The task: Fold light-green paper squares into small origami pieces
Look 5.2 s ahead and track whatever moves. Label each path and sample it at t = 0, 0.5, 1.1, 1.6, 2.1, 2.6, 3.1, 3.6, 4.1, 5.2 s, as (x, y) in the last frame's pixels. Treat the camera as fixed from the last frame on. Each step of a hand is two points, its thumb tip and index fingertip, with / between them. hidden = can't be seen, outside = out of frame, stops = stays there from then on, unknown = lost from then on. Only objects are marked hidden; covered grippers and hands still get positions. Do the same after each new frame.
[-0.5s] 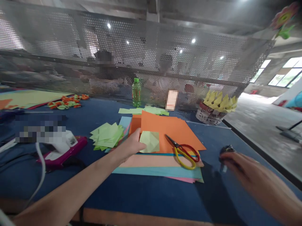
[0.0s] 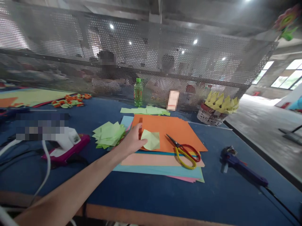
scissors with red and yellow handles: (183, 151) (183, 151) (183, 151) (183, 151) (183, 151) (183, 151) (183, 151) (180, 147) hidden (198, 145)
folded light-green origami piece: hidden (227, 154) (159, 141) (158, 138) (159, 138) (157, 141) (156, 139) (155, 138) (156, 138) (157, 142)
left hand: (148, 141)/(143, 124) (154, 135)/(154, 131) (158, 141)/(155, 137) (157, 138)/(152, 136) (155, 139)/(151, 136) (159, 142)/(156, 141) (157, 141)/(154, 141) (156, 141)/(154, 137) (156, 141)/(154, 136) (158, 143)/(156, 137)

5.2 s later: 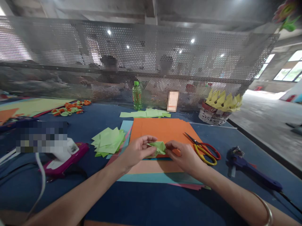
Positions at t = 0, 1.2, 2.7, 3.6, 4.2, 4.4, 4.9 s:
left hand: (159, 148)/(157, 141) (159, 153)/(158, 141) (159, 154)/(158, 142) (156, 145)/(154, 144) (155, 144)/(155, 144) stops
right hand: (167, 150)/(164, 151) (168, 150)/(165, 149) (167, 147)/(165, 143) stops

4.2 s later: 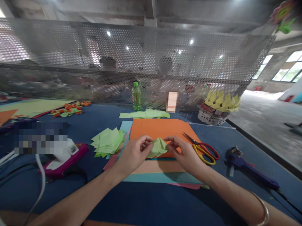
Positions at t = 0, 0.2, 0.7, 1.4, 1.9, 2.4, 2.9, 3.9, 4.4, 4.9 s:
light-green paper square: (151, 154) (151, 154) (151, 154) (151, 154) (151, 154) (151, 154) (151, 154) (151, 154) (151, 154) (153, 144)
folded light-green origami piece: (159, 146) (159, 146) (158, 146) (159, 148) (157, 147) (158, 147) (157, 146) (155, 145) (166, 138) (168, 138)
left hand: (154, 144)/(154, 144) (153, 143)/(154, 143) (153, 143)/(154, 143) (158, 145)/(157, 143) (158, 146)/(156, 147) (160, 147)/(160, 150) (161, 150)/(159, 152) (163, 153)/(154, 160) (150, 135)/(149, 136) (149, 149)/(148, 154)
right hand: (170, 146)/(165, 142) (169, 146)/(165, 142) (170, 146)/(164, 142) (169, 146)/(165, 140) (162, 153)/(162, 141) (164, 150)/(162, 142) (164, 149)/(162, 143) (163, 152)/(162, 143) (171, 140)/(171, 134) (173, 139)/(173, 134)

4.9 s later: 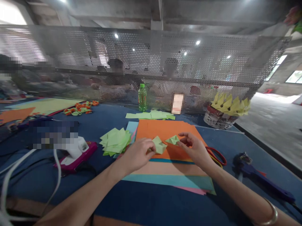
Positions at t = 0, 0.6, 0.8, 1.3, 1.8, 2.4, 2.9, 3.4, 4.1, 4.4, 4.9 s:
light-green paper square: (158, 146) (166, 158) (175, 169) (177, 178) (177, 178) (177, 178) (177, 178) (177, 178) (177, 178) (178, 179) (175, 174)
folded light-green origami piece: (173, 140) (173, 140) (171, 142) (169, 143) (169, 143) (169, 146) stops
left hand: (154, 150)/(153, 155) (162, 169)/(166, 172) (169, 184)/(177, 183) (162, 143)/(163, 146) (163, 141)/(166, 141) (164, 144)/(168, 144) (165, 148)/(170, 154) (166, 149)/(170, 154) (166, 145)/(169, 148) (168, 169)/(178, 172) (170, 181)/(169, 181)
right hand: (178, 142)/(178, 136) (180, 143)/(179, 137) (179, 144)/(177, 137) (177, 144)/(174, 137) (177, 145)/(173, 142) (183, 152)/(173, 150) (177, 150)/(175, 149) (177, 148)/(175, 149) (182, 148)/(178, 149) (194, 161)/(185, 161) (185, 184)/(186, 179)

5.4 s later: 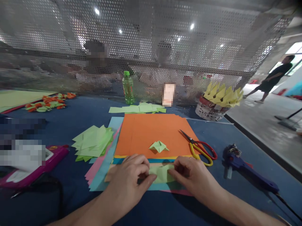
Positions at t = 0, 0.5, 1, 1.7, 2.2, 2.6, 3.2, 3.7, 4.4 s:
left hand: (154, 172)/(143, 184) (150, 174)/(143, 181) (153, 178)/(158, 179) (170, 213)/(170, 191) (170, 214)/(168, 193) (170, 215)/(168, 194) (168, 213)/(167, 192) (164, 210)/(161, 191) (163, 200)/(166, 187)
right hand: (172, 170)/(177, 176) (174, 174)/(181, 180) (175, 175)/(181, 180) (171, 182)/(180, 176) (172, 181)/(178, 171) (172, 182)/(174, 172) (173, 183)/(174, 168) (178, 183)/(175, 172) (173, 171)/(177, 173)

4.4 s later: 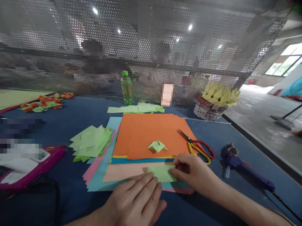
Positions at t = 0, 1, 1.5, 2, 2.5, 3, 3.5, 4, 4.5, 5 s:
light-green paper square: (162, 173) (160, 164) (160, 161) (160, 163) stops
left hand: (162, 199)/(164, 186) (169, 207)/(169, 178) (170, 209)/(168, 176) (166, 196)/(163, 178) (146, 152)/(150, 150) (153, 162)/(153, 161) (151, 161)/(154, 161) (151, 166)/(157, 165) (149, 167)/(145, 175) (148, 166)/(143, 175)
right hand: (172, 170)/(176, 173) (170, 160)/(173, 164) (167, 164)/(170, 161) (171, 167)/(169, 159) (171, 167)/(169, 159) (175, 166)/(169, 158) (177, 166)/(169, 156) (177, 166)/(172, 166) (169, 168)/(170, 172) (169, 168)/(174, 174)

